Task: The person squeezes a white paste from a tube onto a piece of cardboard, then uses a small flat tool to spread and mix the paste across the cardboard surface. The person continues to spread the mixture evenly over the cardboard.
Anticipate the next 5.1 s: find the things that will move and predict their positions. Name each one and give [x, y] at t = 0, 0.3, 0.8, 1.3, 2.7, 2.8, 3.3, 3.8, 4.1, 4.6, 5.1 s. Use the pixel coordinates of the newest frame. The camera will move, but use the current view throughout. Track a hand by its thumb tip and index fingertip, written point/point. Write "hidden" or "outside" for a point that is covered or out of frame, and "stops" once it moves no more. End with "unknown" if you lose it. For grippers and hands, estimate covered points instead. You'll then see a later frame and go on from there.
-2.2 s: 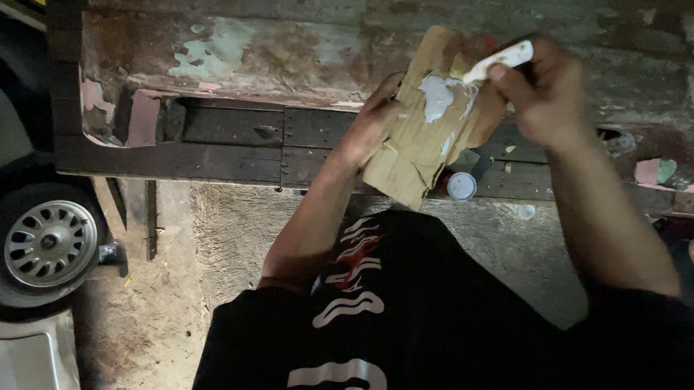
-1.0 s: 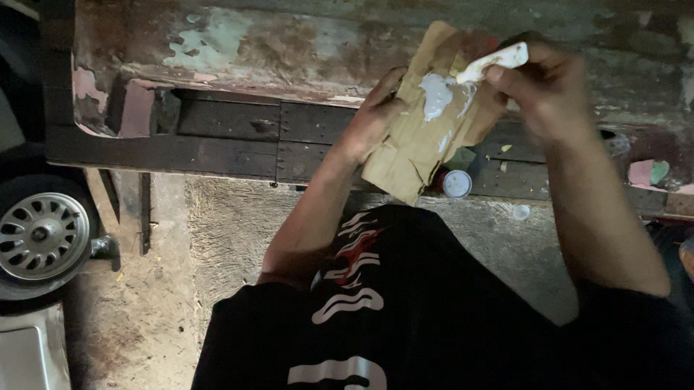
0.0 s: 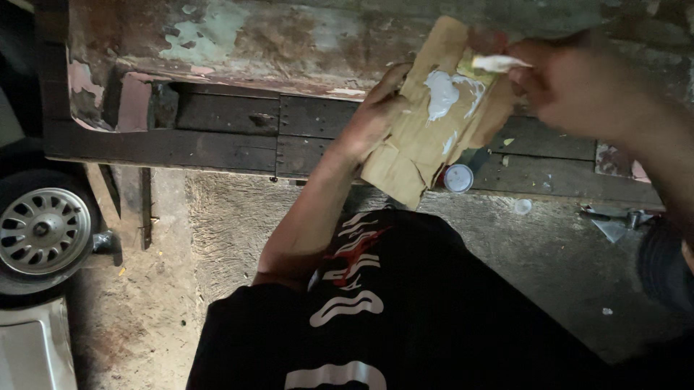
small white squeeze tube: [499, 63] [476, 81] [471, 97] [493, 91] [516, 67] [523, 60] [527, 55] [491, 58] [493, 54] [490, 56] [487, 54]
left hand: [409, 107]/[417, 67] [416, 109]/[425, 76] [422, 110]/[430, 73] [422, 111]/[432, 75] [416, 108]/[426, 72] [420, 110]/[428, 75] [409, 117]/[424, 77] [403, 93]/[408, 88] [406, 90]/[421, 77] [413, 80]/[432, 84] [408, 81]/[427, 82]
right hand: [512, 80]/[496, 55] [488, 119]/[484, 57] [493, 109]/[509, 102] [499, 108]/[501, 102] [517, 72]/[526, 58] [520, 66]/[528, 55] [521, 60]/[530, 63] [487, 62]/[494, 60] [493, 60]/[496, 50] [487, 64]/[493, 63] [486, 61]/[490, 60]

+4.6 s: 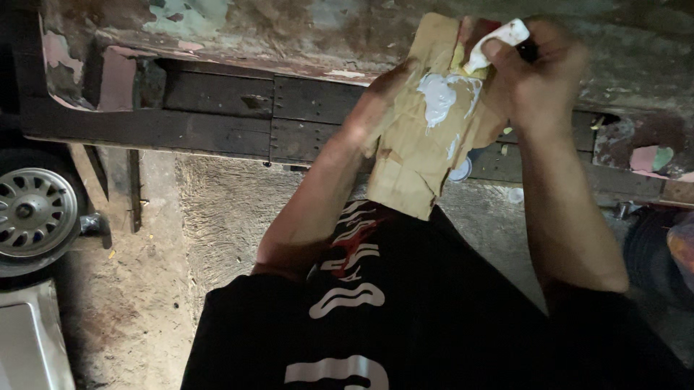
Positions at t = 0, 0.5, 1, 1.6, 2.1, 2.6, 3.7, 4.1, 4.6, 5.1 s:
left hand: [414, 65]/[432, 70] [408, 66]/[427, 67] [412, 68]/[433, 78] [415, 67]/[430, 75] [419, 62]/[438, 77] [416, 65]/[432, 66] [411, 73]/[429, 59] [413, 73]/[424, 69] [412, 83]/[425, 61] [407, 71]/[424, 69]
right hand: [493, 52]/[499, 50] [492, 48]/[497, 48] [492, 48]/[500, 51] [491, 52]/[497, 50] [489, 49]/[495, 51] [496, 51]/[503, 44] [504, 43]/[517, 40] [502, 41]/[512, 48] [501, 42]/[511, 40] [502, 40]/[507, 43]

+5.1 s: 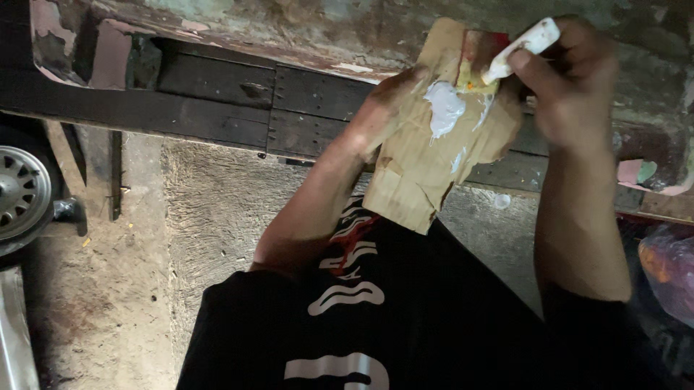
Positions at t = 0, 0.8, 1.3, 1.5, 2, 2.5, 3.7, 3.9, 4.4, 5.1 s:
torn brown cardboard piece: [437, 126] [436, 128] [436, 128] [436, 128] [436, 133] [437, 131] [434, 129] [435, 127] [414, 120] [379, 112]
small white squeeze tube: [522, 49] [510, 56] [509, 51] [511, 51] [517, 53] [512, 64] [511, 69] [525, 59] [498, 68] [417, 129]
flat red and yellow spreader: [480, 60] [481, 55] [482, 55] [481, 55] [485, 62] [487, 58] [481, 60] [481, 59] [428, 68] [380, 82]
left hand: [418, 75]/[432, 74] [390, 96]/[433, 56] [416, 72]/[432, 63] [421, 72]/[431, 71] [419, 80]/[433, 73] [419, 80]/[428, 82] [415, 75]/[435, 81] [411, 77]/[427, 69] [378, 92]/[393, 99] [333, 120]/[351, 127]
right hand: [516, 50]/[521, 53] [502, 60]/[514, 53] [506, 60]/[518, 47] [507, 64]/[523, 47] [508, 56]/[520, 51] [507, 73]/[527, 52] [504, 78]/[516, 60] [521, 75]/[528, 59] [516, 67]/[503, 71] [417, 134]/[419, 130]

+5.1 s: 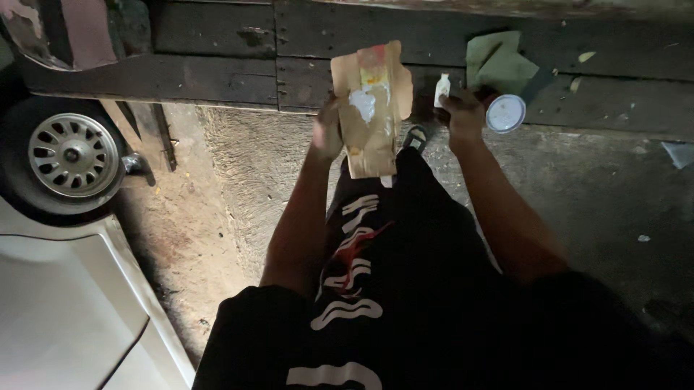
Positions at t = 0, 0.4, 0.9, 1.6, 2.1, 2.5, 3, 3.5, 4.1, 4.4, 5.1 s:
torn brown cardboard piece: [370, 109] [372, 104] [326, 118] stops
small white squeeze tube: [441, 92] [435, 99] [432, 91] [418, 97] [435, 116] [435, 118] [433, 121] [426, 132] [413, 118] [409, 111] [409, 121]
flat red and yellow spreader: [373, 65] [381, 71] [337, 87] stops
tiny white tube cap: hidden hidden hidden [456, 104] [450, 107] [449, 112] [448, 109] [438, 119] hidden hidden hidden
left hand: [336, 93]/[361, 97] [349, 87]/[355, 91] [390, 110]/[382, 98] [415, 108]/[410, 92] [432, 125]/[429, 106] [429, 126]/[428, 107] [428, 127]/[428, 109] [424, 129]/[425, 113] [412, 119]/[405, 107] [407, 134]/[401, 125] [331, 112]/[313, 97]
right hand: [442, 97]/[445, 89] [434, 103]/[439, 104] [440, 118]/[448, 104] [455, 113]/[459, 99] [448, 118]/[451, 100] [446, 123]/[449, 100] [447, 120]/[458, 103] [443, 119]/[452, 111] [438, 123]/[440, 89] [471, 133]/[474, 113] [388, 76]/[390, 64]

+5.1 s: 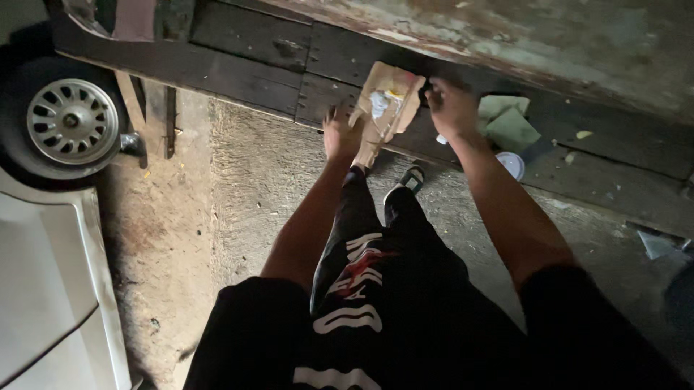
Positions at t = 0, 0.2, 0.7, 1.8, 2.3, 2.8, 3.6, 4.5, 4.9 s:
torn brown cardboard piece: [384, 112] [386, 108] [387, 129] [457, 156] [461, 153] [470, 156] [469, 146] [466, 146] [457, 153]
flat red and yellow spreader: [400, 86] [410, 84] [411, 96] [487, 159] [462, 179] [502, 171] [481, 193] [493, 178] [463, 194]
left hand: [365, 115]/[351, 97] [363, 126]/[336, 114] [378, 133]/[379, 111] [422, 159]/[439, 93] [426, 151]/[436, 88] [430, 157]/[446, 90] [435, 147]/[448, 86] [430, 150]/[445, 101] [421, 149]/[436, 101]
right hand: [430, 91]/[434, 79] [420, 81]/[420, 65] [420, 95]/[423, 86] [522, 119]/[528, 117] [487, 144]/[487, 142] [535, 116]/[538, 101] [515, 130]/[518, 118] [511, 124]/[520, 128] [487, 144]/[496, 151]

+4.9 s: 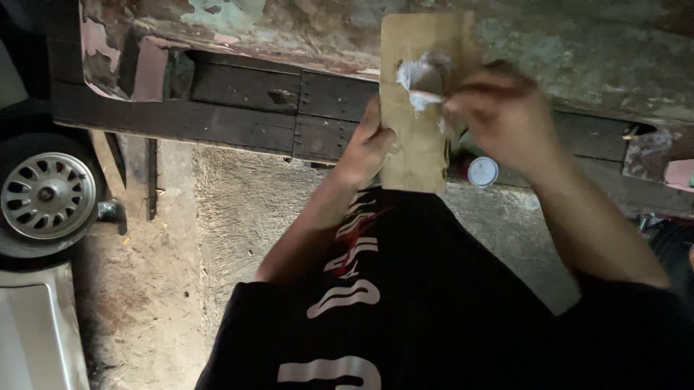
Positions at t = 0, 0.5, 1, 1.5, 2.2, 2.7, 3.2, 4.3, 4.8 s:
torn brown cardboard piece: [422, 103] [420, 109] [422, 114] [428, 123] [427, 111] [425, 116] [426, 121] [417, 101] [421, 111]
flat red and yellow spreader: [432, 97] [437, 98] [444, 95] [461, 72] [451, 64] [441, 84] [439, 83] [478, 59] [446, 77]
right hand: [444, 104]/[453, 108] [446, 101]/[450, 99] [454, 105]/[458, 94] [474, 77]/[478, 70] [473, 72]/[470, 57] [453, 86]/[468, 94] [450, 107]/[462, 97] [494, 71]/[489, 56] [457, 78]/[457, 72]

